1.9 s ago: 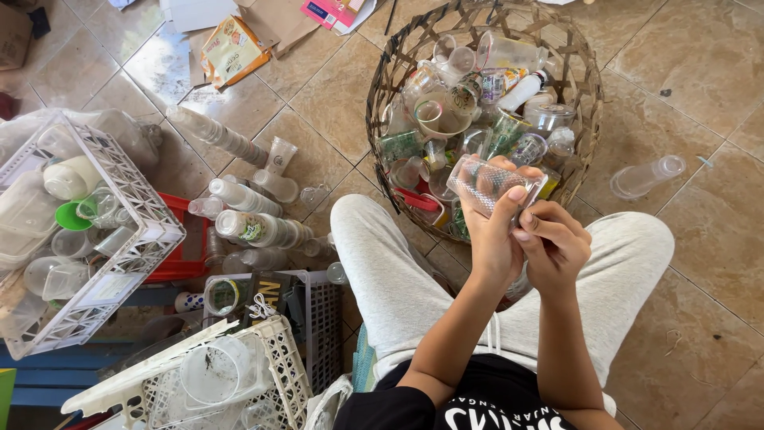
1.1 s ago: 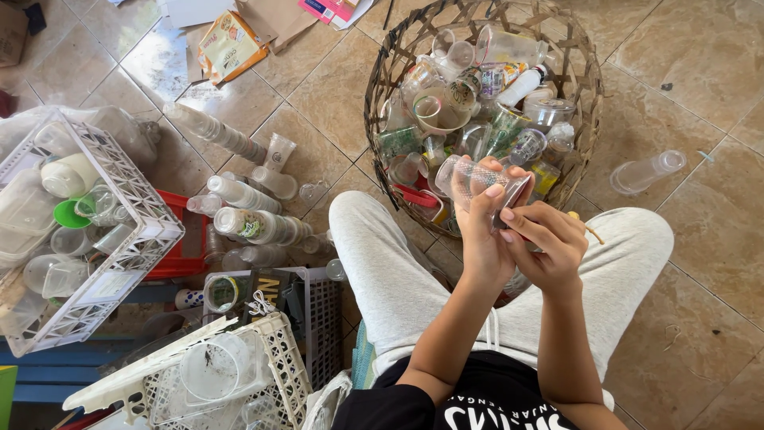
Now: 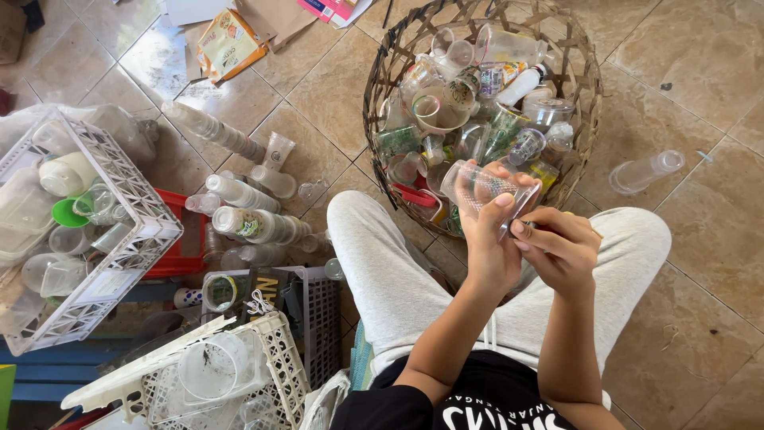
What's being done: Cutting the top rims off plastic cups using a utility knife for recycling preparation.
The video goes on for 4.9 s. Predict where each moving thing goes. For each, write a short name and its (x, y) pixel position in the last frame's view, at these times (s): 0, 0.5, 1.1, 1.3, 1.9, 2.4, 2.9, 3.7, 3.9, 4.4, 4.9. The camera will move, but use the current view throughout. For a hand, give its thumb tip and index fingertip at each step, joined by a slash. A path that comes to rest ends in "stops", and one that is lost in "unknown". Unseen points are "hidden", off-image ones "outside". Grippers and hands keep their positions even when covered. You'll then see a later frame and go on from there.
clear plastic cup with pink rim: (489, 193) (488, 194) (488, 192) (482, 191) (433, 204) (442, 224) (454, 223) (459, 224) (455, 222) (449, 217) (413, 187)
red utility knife: (543, 239) (540, 237) (540, 234) (532, 229) (528, 228) (509, 245) (513, 247) (516, 246) (515, 246) (519, 245) (524, 206)
left hand: (509, 198)/(475, 162) (511, 200)/(474, 165) (515, 196)/(471, 162) (511, 191)/(461, 162) (470, 189)/(387, 175) (479, 199)/(396, 222) (491, 197)/(415, 228) (492, 194)/(434, 235) (493, 193)/(423, 227) (487, 197)/(405, 206) (437, 184)/(380, 154)
right hand: (516, 235)/(511, 230) (513, 233)/(506, 229) (520, 230)/(511, 224) (514, 222)/(506, 212) (519, 227)/(507, 213) (522, 223)/(500, 191) (525, 220)/(499, 191) (523, 220)/(499, 188) (523, 220)/(499, 188) (523, 222)/(507, 196) (509, 188)/(501, 174)

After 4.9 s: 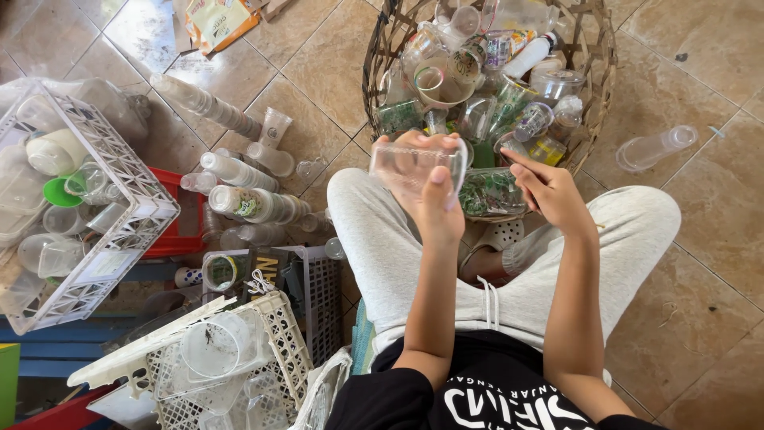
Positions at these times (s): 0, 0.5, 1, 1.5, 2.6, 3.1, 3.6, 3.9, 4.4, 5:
clear plastic cup with pink rim: (419, 168) (418, 154) (442, 142) (471, 149) (475, 181) (485, 179) (490, 161) (472, 167) (474, 172) (479, 171)
red utility knife: (532, 188) (535, 184) (556, 203) (543, 206) (549, 208) (559, 202) (554, 203) (534, 214) (540, 207) (545, 202)
left hand: (444, 166)/(383, 133) (439, 154)/(393, 124) (427, 146)/(431, 102) (454, 151)/(453, 97) (440, 159)/(443, 144) (464, 146)/(465, 137) (441, 139)/(472, 120) (461, 161)/(457, 127) (462, 160)/(460, 130) (469, 153)/(467, 137)
right hand: (517, 169)/(509, 154) (514, 186)/(515, 180) (543, 150)/(546, 143) (522, 201)/(518, 179) (511, 197)/(513, 199) (522, 192)/(524, 195) (520, 197)/(522, 195) (500, 215)/(506, 217) (508, 202)/(507, 201) (508, 194)/(509, 196)

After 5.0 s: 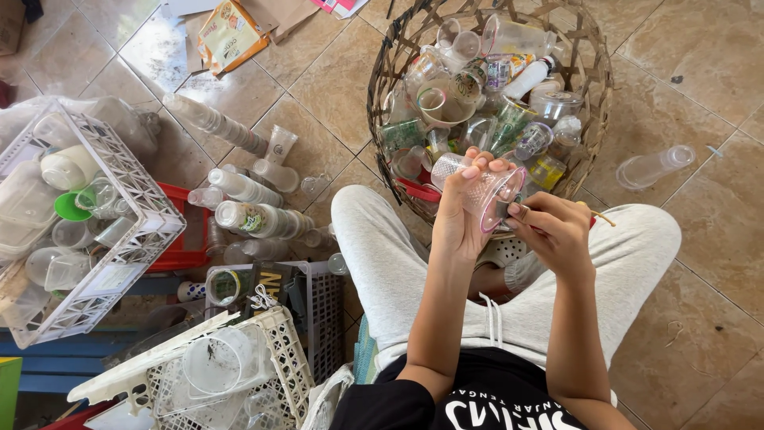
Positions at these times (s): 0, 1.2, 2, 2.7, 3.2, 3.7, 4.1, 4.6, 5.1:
clear plastic cup with pink rim: (480, 188) (479, 175) (484, 190) (467, 183) (471, 183) (490, 183) (461, 178) (407, 177) (462, 167)
red utility knife: (544, 219) (543, 220) (555, 211) (537, 223) (541, 216) (562, 206) (563, 192) (530, 196) (558, 200)
left hand: (470, 171)/(468, 155) (459, 165)/(472, 144) (466, 166)/(473, 158) (447, 170)/(467, 150) (463, 169)/(463, 153) (476, 160)/(491, 154) (440, 152)/(458, 150) (378, 158)/(394, 153) (453, 161)/(467, 139)
right hand: (508, 211)/(509, 212) (514, 217)/(511, 213) (524, 201)/(527, 202) (505, 217)/(506, 217) (503, 206)/(503, 208) (526, 195)/(527, 197) (536, 185)/(539, 180) (508, 199)/(517, 195) (529, 179)/(537, 162)

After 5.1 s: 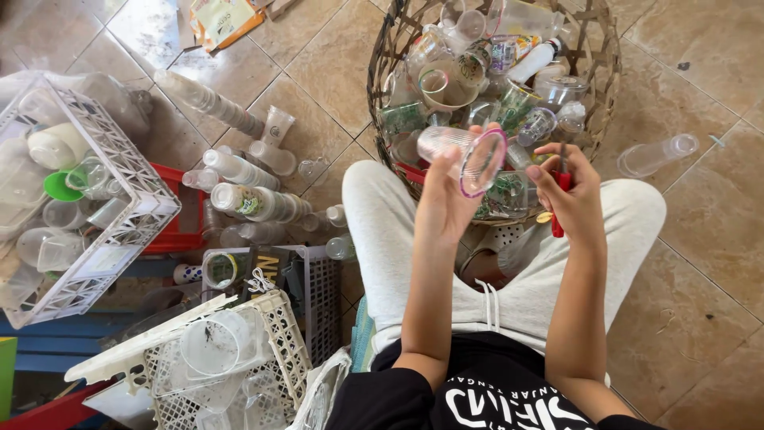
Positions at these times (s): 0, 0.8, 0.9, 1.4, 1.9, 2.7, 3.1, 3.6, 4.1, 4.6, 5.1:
clear plastic cup with pink rim: (463, 154) (514, 175) (511, 176) (439, 160) (456, 158) (463, 158) (460, 166) (463, 158) (456, 158) (456, 165) (465, 168)
red utility knife: (560, 189) (587, 203) (589, 202) (594, 197) (560, 195) (575, 208) (585, 211) (569, 222) (570, 223) (527, 221) (582, 203)
left hand: (455, 148)/(469, 125) (488, 165)/(493, 119) (490, 163)/(490, 129) (411, 148)/(418, 127) (430, 149)/(439, 130) (448, 139)/(441, 117) (442, 146)/(436, 122) (457, 155)/(434, 123) (431, 150)/(423, 117) (428, 157)/(420, 125) (433, 157)/(433, 133)
right hand: (531, 166)/(539, 150) (559, 180)/(567, 175) (552, 184)/(563, 178) (621, 156)/(596, 151) (551, 160)/(548, 143) (596, 171)/(573, 141) (594, 178)/(579, 155) (590, 188)/(564, 171) (555, 200)/(552, 169) (495, 215)/(484, 207) (549, 187)/(550, 187)

